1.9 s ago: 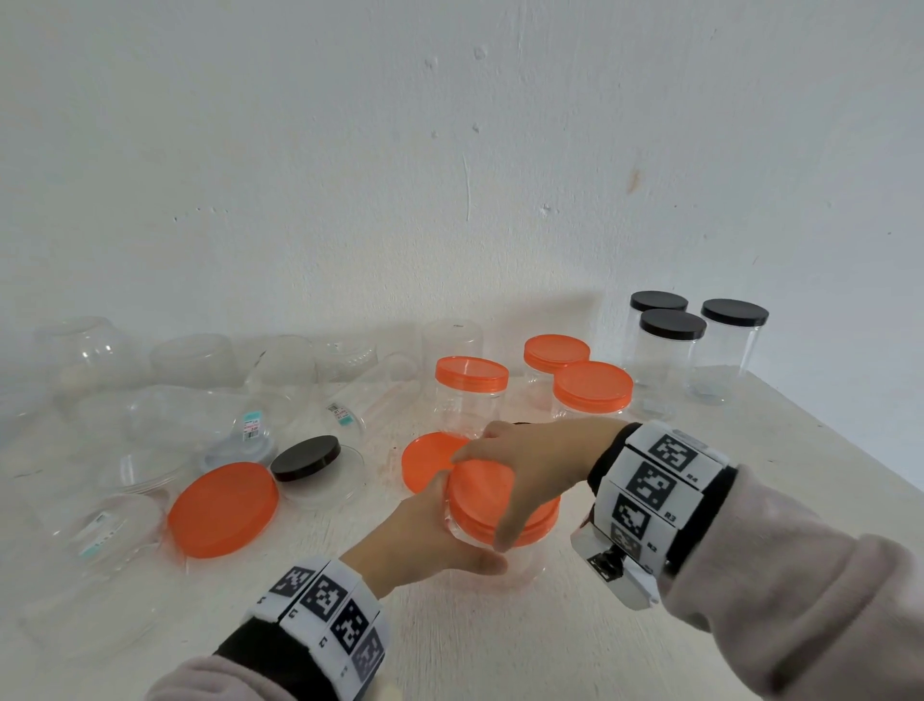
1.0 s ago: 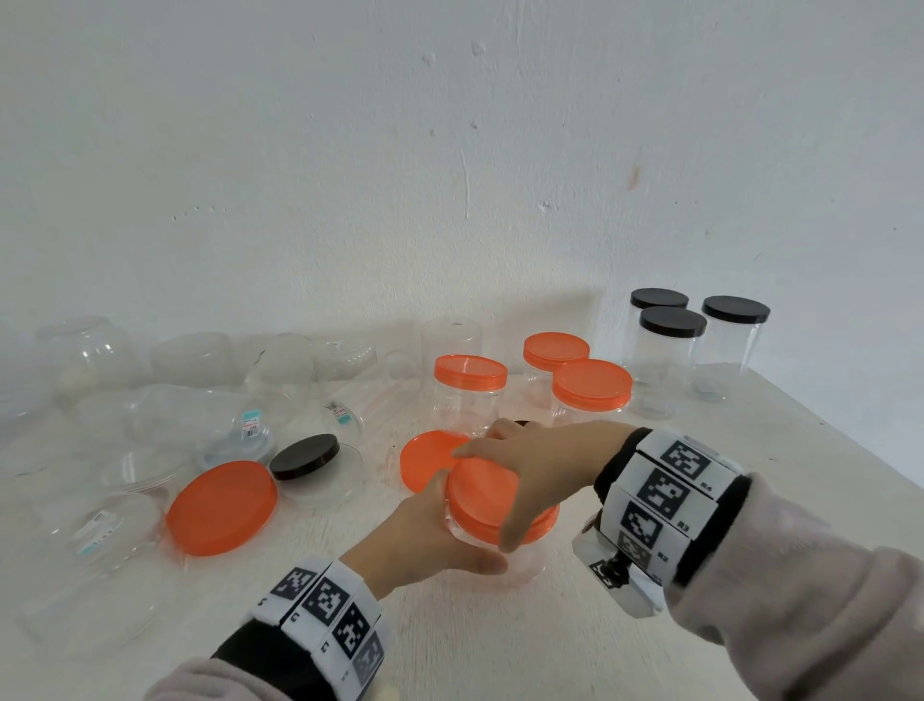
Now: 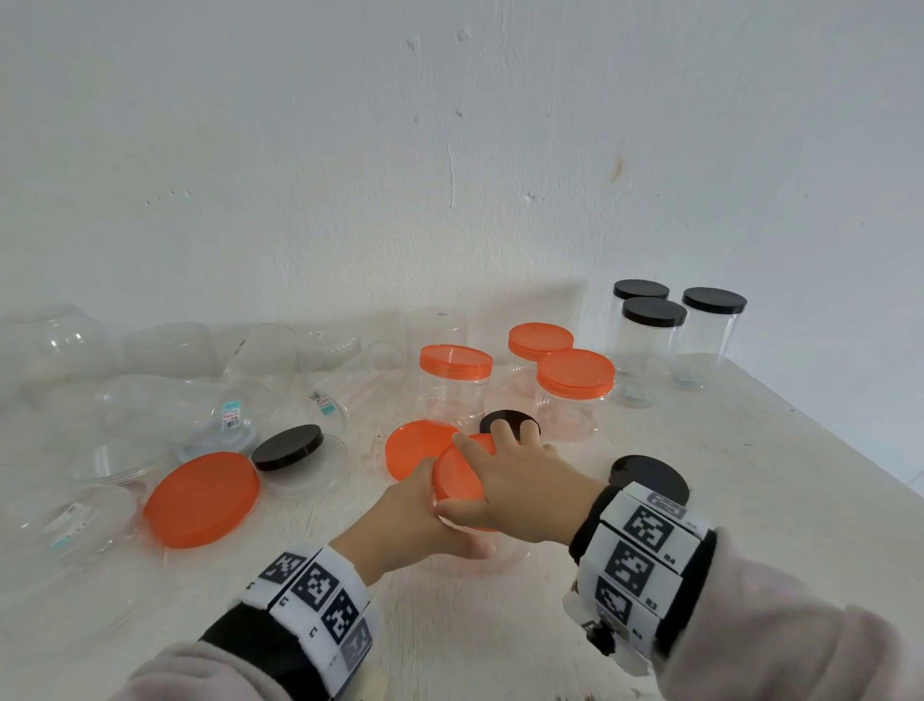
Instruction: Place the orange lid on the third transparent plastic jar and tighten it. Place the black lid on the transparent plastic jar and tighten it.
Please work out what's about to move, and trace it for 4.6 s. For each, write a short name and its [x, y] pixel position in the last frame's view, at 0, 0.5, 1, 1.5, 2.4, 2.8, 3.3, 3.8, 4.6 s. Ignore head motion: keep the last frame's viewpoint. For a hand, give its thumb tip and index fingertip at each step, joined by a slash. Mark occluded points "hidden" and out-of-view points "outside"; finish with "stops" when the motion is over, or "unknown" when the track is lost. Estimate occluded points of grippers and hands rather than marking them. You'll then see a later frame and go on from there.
wide orange lid: [479, 477] [479, 478] [479, 479] [478, 481] [483, 486] [485, 489] [510, 457] [520, 431] [520, 431]
wide clear plastic jar: [481, 535] [478, 541] [479, 541] [482, 542] [483, 546] [482, 549] [510, 509] [506, 479] [506, 479]
small black lid: [287, 447] [287, 447] [287, 447] [287, 447] [298, 433] [302, 437] [310, 434] [296, 411] [217, 415]
left hand: [490, 548]/[459, 458] [491, 550]/[462, 457] [496, 551]/[462, 450] [495, 551]/[468, 447] [320, 439]/[300, 419] [318, 444]/[299, 434] [333, 447]/[303, 433] [326, 426]/[292, 390] [239, 402]/[234, 383]
right hand: [439, 505]/[457, 433] [434, 496]/[459, 429] [437, 508]/[459, 428] [438, 510]/[457, 430] [442, 522]/[453, 429] [450, 536]/[448, 432] [476, 488]/[482, 404] [411, 440]/[407, 376] [353, 412]/[315, 373]

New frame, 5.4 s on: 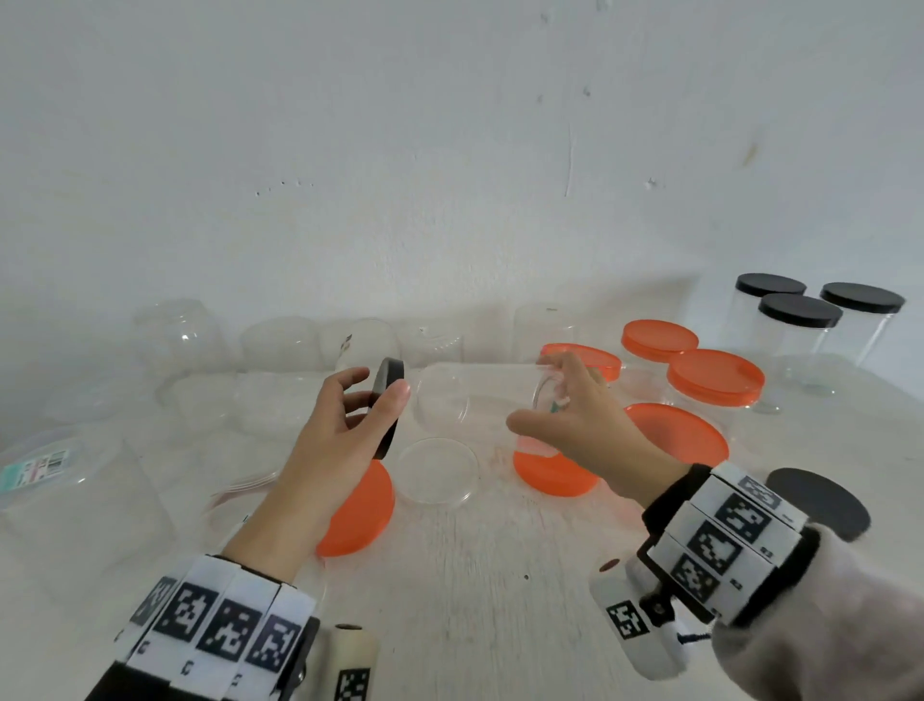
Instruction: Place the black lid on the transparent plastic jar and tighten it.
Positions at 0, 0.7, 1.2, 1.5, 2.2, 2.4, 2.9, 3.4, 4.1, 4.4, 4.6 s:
small black lid: [388, 405] [379, 374] [392, 370] [405, 375] [460, 378] [495, 390] [536, 418] [535, 426] [515, 431] stops
tall clear plastic jar: [484, 400] [478, 428] [484, 447] [485, 462] [509, 486] [509, 494] [514, 507] stops
left hand: [397, 383]/[376, 358] [390, 347]/[371, 327] [402, 342]/[381, 321] [416, 349]/[392, 321] [470, 367]/[459, 355] [535, 392]/[498, 398] [566, 448]/[520, 365] [569, 454]/[516, 365] [534, 510]/[504, 409] [540, 503]/[503, 409] [545, 505]/[501, 411]
right hand: [504, 416]/[531, 365] [509, 469]/[499, 471] [492, 539]/[490, 454] [508, 565]/[484, 463] [516, 521]/[502, 413] [514, 516]/[502, 413] [509, 520]/[493, 420] [504, 516]/[500, 417] [482, 439]/[487, 376] [490, 461]/[483, 393] [487, 467]/[478, 399]

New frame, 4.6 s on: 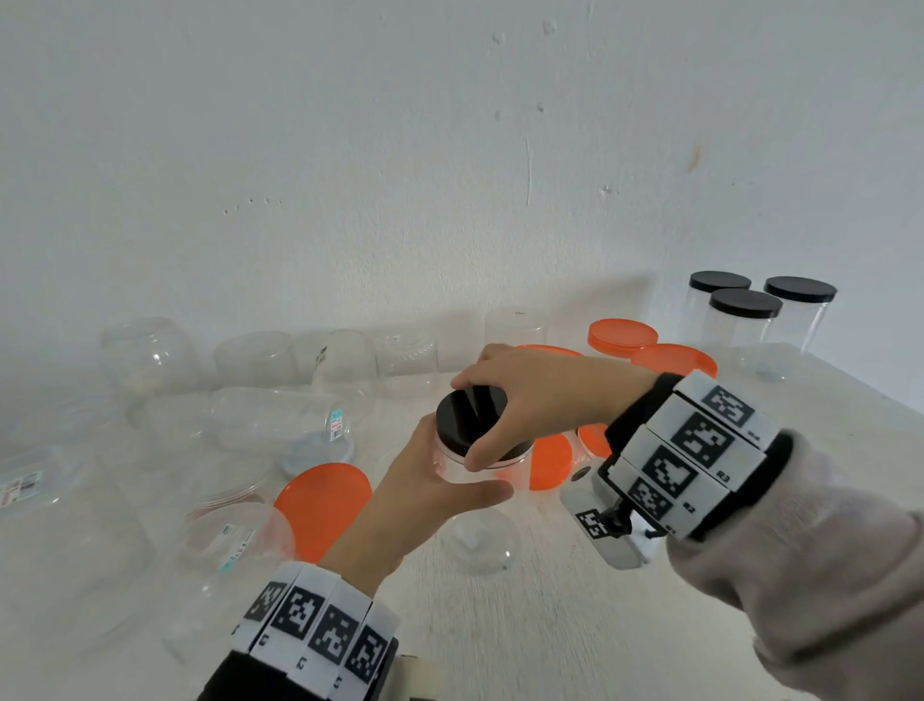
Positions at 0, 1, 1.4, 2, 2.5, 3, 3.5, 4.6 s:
right hand: [458, 461]/[449, 399] [463, 461]/[453, 399] [462, 466]/[438, 391] [457, 465]/[437, 400] [462, 475]/[444, 407] [472, 470]/[443, 399] [468, 471]/[446, 403] [453, 473]/[435, 414]

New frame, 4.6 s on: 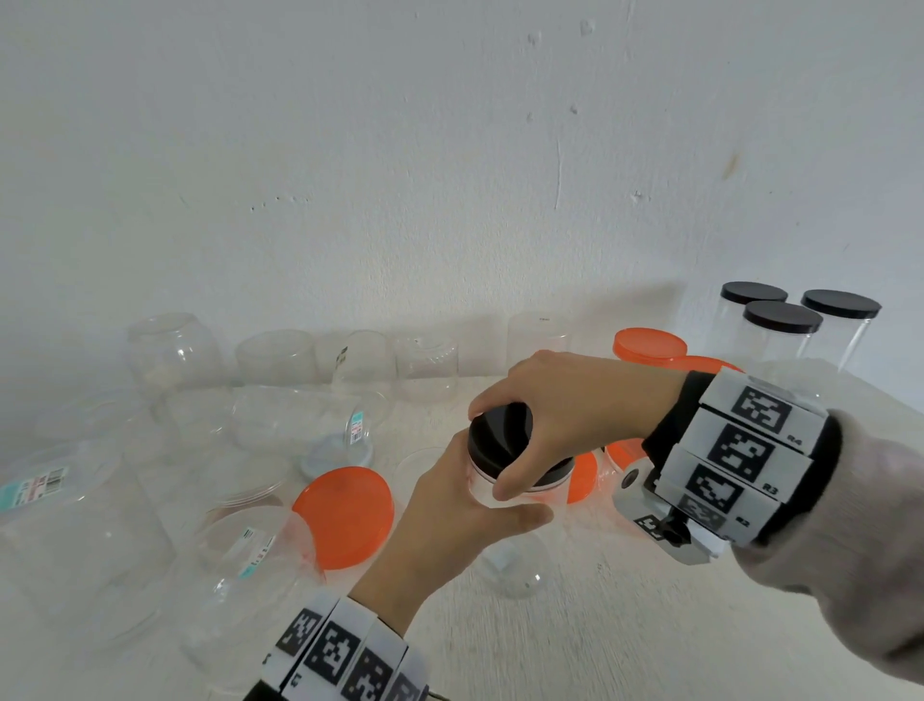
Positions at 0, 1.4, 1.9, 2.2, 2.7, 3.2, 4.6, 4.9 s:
right hand: [482, 488]/[462, 424] [502, 491]/[450, 417] [463, 469]/[492, 430] [498, 490]/[447, 434] [463, 468]/[468, 425] [477, 483]/[460, 425] [511, 496]/[461, 427] [508, 500]/[464, 429]

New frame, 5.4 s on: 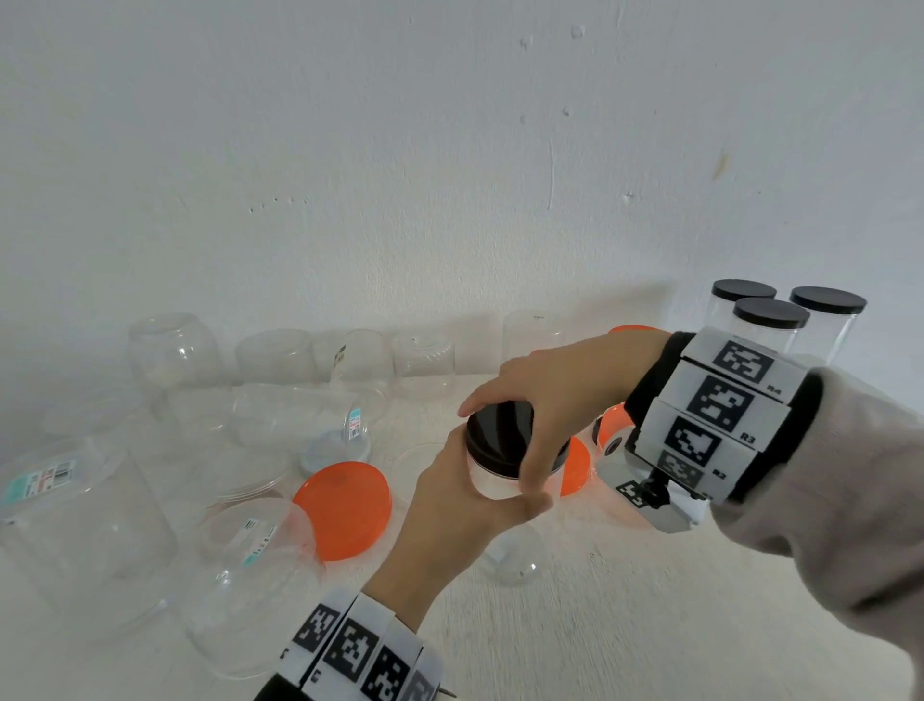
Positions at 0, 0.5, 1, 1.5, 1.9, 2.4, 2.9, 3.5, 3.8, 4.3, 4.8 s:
tall clear plastic jar: [513, 513] [515, 514] [515, 511] [515, 512] [515, 512] [515, 513] [514, 505] [510, 494] stops
left hand: [547, 501]/[500, 423] [549, 501]/[504, 419] [550, 502]/[505, 422] [551, 498]/[504, 421] [553, 501]/[506, 423] [555, 499]/[504, 427] [551, 493]/[502, 420] [546, 477]/[499, 408] [546, 476]/[500, 411] [542, 477]/[502, 410] [533, 477]/[496, 421]
right hand: [507, 489]/[458, 416] [498, 486]/[462, 416] [501, 483]/[466, 414] [498, 480]/[480, 412] [500, 485]/[481, 418] [501, 478]/[469, 405] [489, 473]/[470, 407] [475, 461]/[472, 409] [478, 455]/[487, 408] [476, 443]/[489, 410] [474, 443]/[479, 385]

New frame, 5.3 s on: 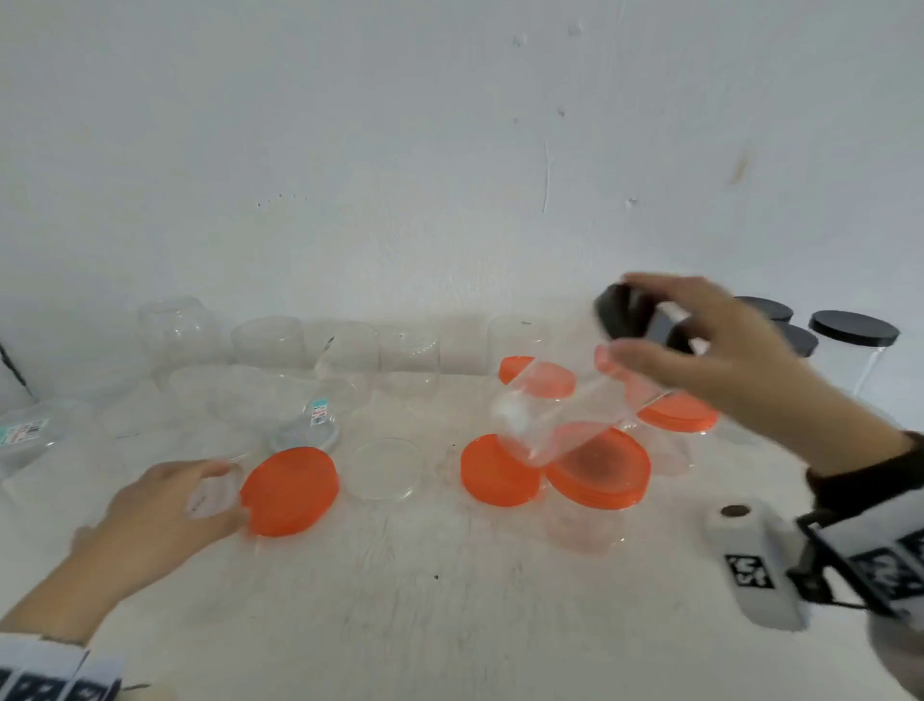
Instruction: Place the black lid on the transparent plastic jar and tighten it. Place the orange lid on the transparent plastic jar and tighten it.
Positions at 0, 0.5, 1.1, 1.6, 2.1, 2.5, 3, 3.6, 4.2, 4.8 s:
small black lid: [644, 321] [886, 359] [858, 364] [847, 370] stops
tall clear plastic jar: [575, 397] [856, 426] [830, 431] [818, 436] stops
short clear plastic jar: [199, 520] [203, 513] [298, 500] [370, 469] [365, 455] [364, 455] [365, 462] [424, 475] [449, 503] [465, 525]
orange lid: [500, 470] [500, 470] [500, 470] [500, 470] [498, 479] [497, 468] [489, 475] [479, 404] [488, 438] [472, 472]
left hand: [255, 518]/[239, 478] [220, 508]/[179, 464] [262, 450]/[287, 447] [327, 449]/[352, 460] [324, 442]/[345, 457] [353, 457]/[352, 470] [358, 480]/[355, 473] [438, 524]/[402, 453] [458, 558]/[428, 470] [469, 549]/[449, 464]
right hand: [613, 344]/[615, 290] [837, 373]/[877, 348] [827, 375]/[848, 393] [627, 383]/[630, 341] [447, 470]/[465, 438] [454, 480]/[471, 447] [451, 492]/[457, 441] [435, 406]/[457, 352] [449, 462]/[449, 386] [452, 522]/[414, 434]

